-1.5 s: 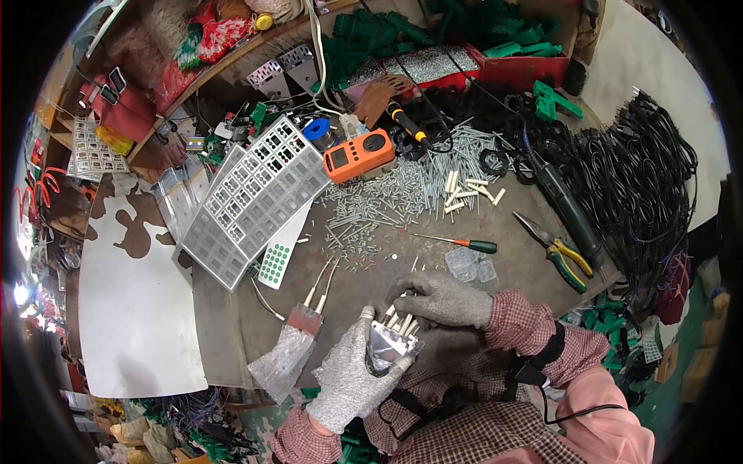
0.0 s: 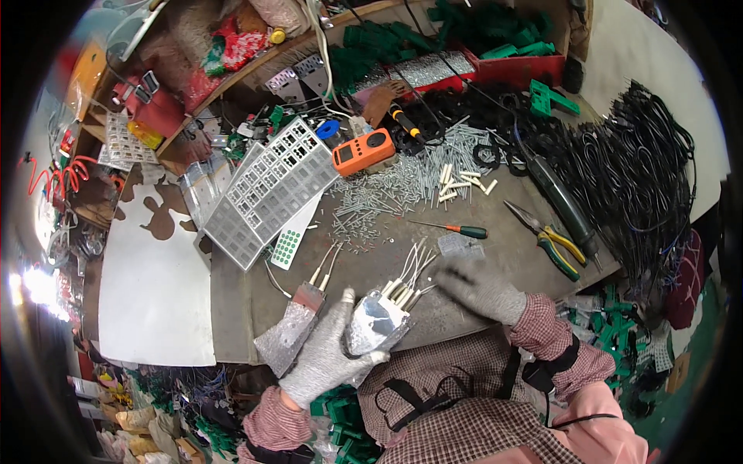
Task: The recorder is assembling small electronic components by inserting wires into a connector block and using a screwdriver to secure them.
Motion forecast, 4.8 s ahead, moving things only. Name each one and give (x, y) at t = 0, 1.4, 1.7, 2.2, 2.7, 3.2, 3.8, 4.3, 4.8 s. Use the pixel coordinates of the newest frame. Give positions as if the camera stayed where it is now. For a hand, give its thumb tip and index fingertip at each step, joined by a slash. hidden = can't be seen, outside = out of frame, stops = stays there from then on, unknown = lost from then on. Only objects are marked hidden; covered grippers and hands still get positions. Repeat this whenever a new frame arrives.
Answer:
stack of bubble-wrapped metal heating plates with wire leads: (377, 325) (375, 331) (390, 321) (388, 288) (405, 300) (418, 308) (408, 308) (403, 294) (401, 308)
single bubble-wrapped heating plate with two wire leads: (291, 327) (287, 305) (393, 316) hidden hidden hidden hidden hidden hidden
left hand: (382, 355)/(348, 290) (302, 305)/(280, 278) (408, 331)/(396, 281) (398, 332)/(403, 301) (417, 332)/(420, 310) (447, 360)/(449, 337) (410, 333)/(416, 309) (418, 317)/(419, 293) (376, 325)/(374, 295)
right hand: (438, 284)/(436, 271) (413, 275)/(412, 275) (446, 236)/(458, 205) (332, 328)/(334, 311) (340, 334)/(346, 319) (341, 338)/(345, 323) (345, 337)/(344, 324) (335, 331)/(335, 320) (325, 369)/(323, 351)

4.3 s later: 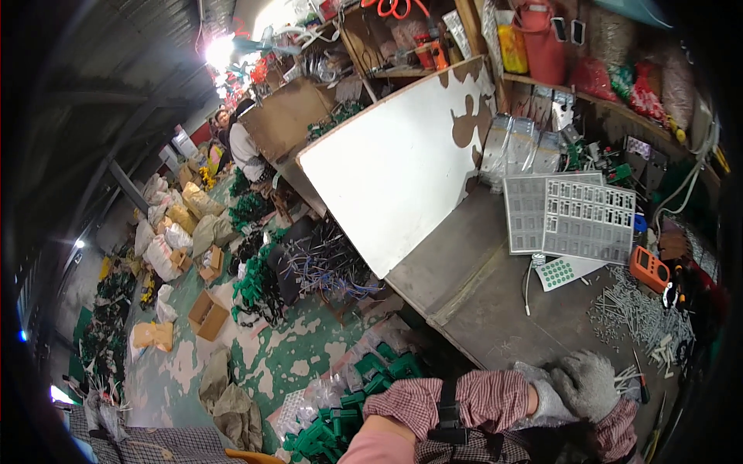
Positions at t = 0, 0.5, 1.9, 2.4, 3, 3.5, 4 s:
stack of bubble-wrapped metal heating plates with wire leads: (563, 380) (557, 391) (527, 393) stops
bunch of short cream insulating sleeves: (664, 354) (664, 354) (653, 348) (650, 350) (651, 344) (668, 367) (671, 367)
left hand: (573, 412)/(582, 395) (563, 395)/(575, 371) (649, 354)/(657, 337) (656, 347)/(655, 341) (660, 340)/(659, 334) (677, 368)/(684, 356) (679, 353)/(680, 344)
right hand: (554, 378)/(554, 368) (510, 395)/(517, 378) (656, 364)/(664, 356) (657, 375)/(661, 365) (657, 374)/(661, 364) (664, 365)/(676, 355) (686, 360)/(682, 354)

